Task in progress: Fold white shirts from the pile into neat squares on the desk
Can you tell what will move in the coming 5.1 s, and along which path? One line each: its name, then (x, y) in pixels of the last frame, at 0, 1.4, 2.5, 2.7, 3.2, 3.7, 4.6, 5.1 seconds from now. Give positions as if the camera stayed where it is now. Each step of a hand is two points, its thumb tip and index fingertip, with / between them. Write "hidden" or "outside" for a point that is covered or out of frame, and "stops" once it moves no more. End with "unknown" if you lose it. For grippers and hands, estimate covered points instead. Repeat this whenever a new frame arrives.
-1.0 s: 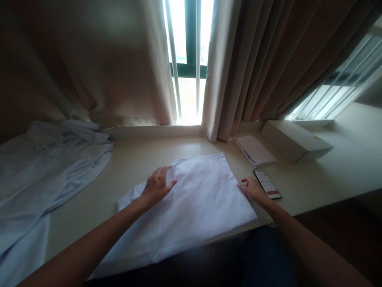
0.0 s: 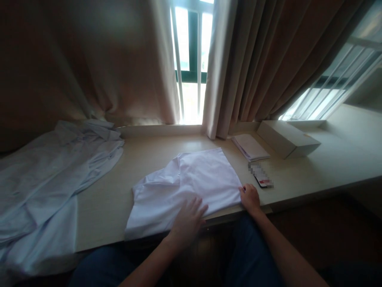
white shirt: (186, 189) (188, 183) (189, 186) (189, 185) (191, 182) (185, 182) (178, 181) (180, 180)
left hand: (201, 220)/(208, 206) (201, 222)/(209, 206) (170, 222)/(157, 207) (159, 223)/(150, 210) (167, 173)/(172, 168) (156, 156)/(154, 158) (143, 164)/(140, 163) (142, 181)/(137, 182)
right hand: (241, 187)/(242, 190) (222, 205)/(227, 188) (204, 192)/(208, 180) (204, 191)/(208, 180) unknown

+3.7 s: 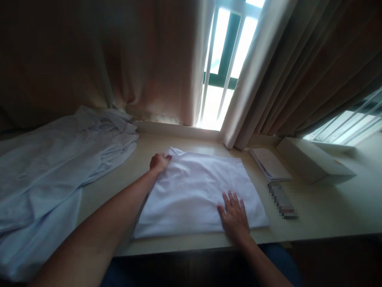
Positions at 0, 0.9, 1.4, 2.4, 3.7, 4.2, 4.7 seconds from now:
white shirt: (200, 193) (192, 190) (195, 190) (199, 191) (198, 189) stops
left hand: (172, 158)/(168, 159) (157, 164)/(153, 163) (154, 183)/(148, 183) (157, 175)/(153, 179) (156, 174)/(147, 175) (152, 176)/(150, 179) (152, 180)/(149, 181)
right hand: (220, 206)/(225, 194) (228, 202)/(232, 191) (249, 205)/(254, 211) (254, 206)/(258, 211) (239, 172)/(242, 176) unknown

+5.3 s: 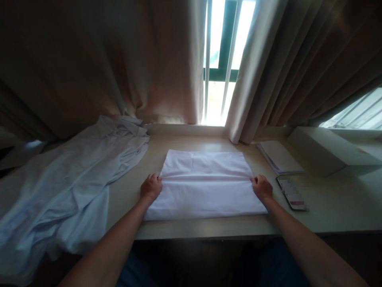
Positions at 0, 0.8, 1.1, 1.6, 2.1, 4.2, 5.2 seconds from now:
white shirt: (206, 184) (204, 183) (205, 184) (204, 184) (204, 186) (208, 191) (207, 192)
left hand: (160, 179)/(160, 180) (161, 179)/(160, 181) (161, 183)/(156, 189) (160, 191)/(157, 195) (156, 196)/(155, 202) (168, 178)/(162, 180) (168, 168)/(166, 172)
right hand: (252, 178)/(254, 182) (251, 176)/(254, 180) (252, 179)/(256, 187) (255, 190)/(256, 194) (259, 194)/(262, 199) unknown

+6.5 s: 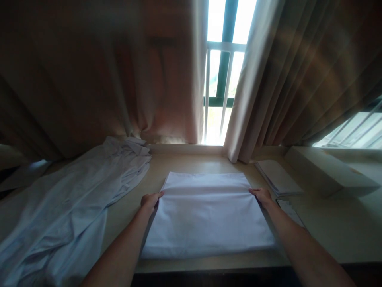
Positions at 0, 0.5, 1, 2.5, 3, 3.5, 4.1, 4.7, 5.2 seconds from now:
left hand: (166, 194)/(161, 196) (166, 193)/(161, 196) (169, 193)/(167, 196) (160, 213)/(156, 209) (159, 213)/(152, 211) (196, 236)/(197, 219) (183, 234)/(173, 216) stops
right hand: (249, 190)/(251, 192) (249, 190)/(252, 191) (250, 189)/(251, 192) (255, 201)/(259, 199) (257, 206)/(259, 202) (197, 233)/(198, 216) (247, 227)/(248, 212) (215, 238)/(220, 216) (240, 239)/(243, 221)

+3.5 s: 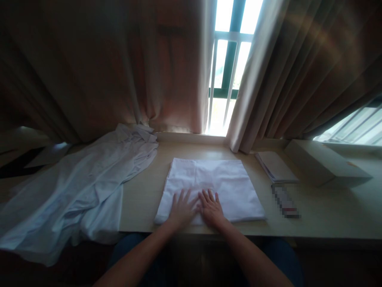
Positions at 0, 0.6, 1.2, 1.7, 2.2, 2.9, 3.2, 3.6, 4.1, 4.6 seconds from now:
white shirt: (208, 190) (208, 191) (210, 191) (209, 192) (210, 195) (209, 197) (209, 198) (210, 197) (210, 197) (206, 197)
left hand: (198, 209)/(199, 196) (186, 207)/(178, 193) (187, 208)/(179, 193) (187, 208)/(179, 194) (189, 212)/(182, 197) (181, 177)/(178, 178) (180, 175)/(179, 175) (184, 175)/(183, 169) (192, 180)/(187, 171) (189, 178)/(180, 170)
right hand: (199, 206)/(199, 193) (242, 205)/(244, 193) (214, 210)/(219, 195) (235, 213)/(239, 200) (249, 216)/(256, 204) (246, 200)/(251, 194) (246, 200)/(251, 194) (246, 201)/(251, 194) (199, 182)/(201, 173) (231, 177)/(235, 171)

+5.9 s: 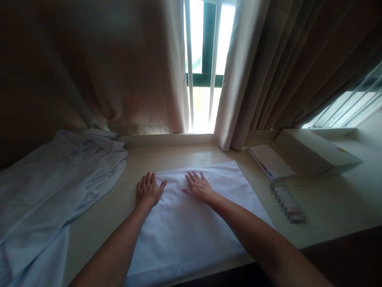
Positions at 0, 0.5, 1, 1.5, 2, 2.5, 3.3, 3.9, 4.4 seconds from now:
white shirt: (196, 218) (194, 216) (199, 218) (201, 218) (202, 215) (202, 216) (205, 220) (203, 217) (203, 217)
right hand: (184, 190)/(187, 175) (209, 177)/(212, 167) (231, 172)/(234, 164) (232, 172)/(234, 164) (201, 216)/(200, 198) (245, 219)/(245, 202) (198, 253)/(204, 219) (242, 239)/(247, 216) (255, 237)/(262, 216)

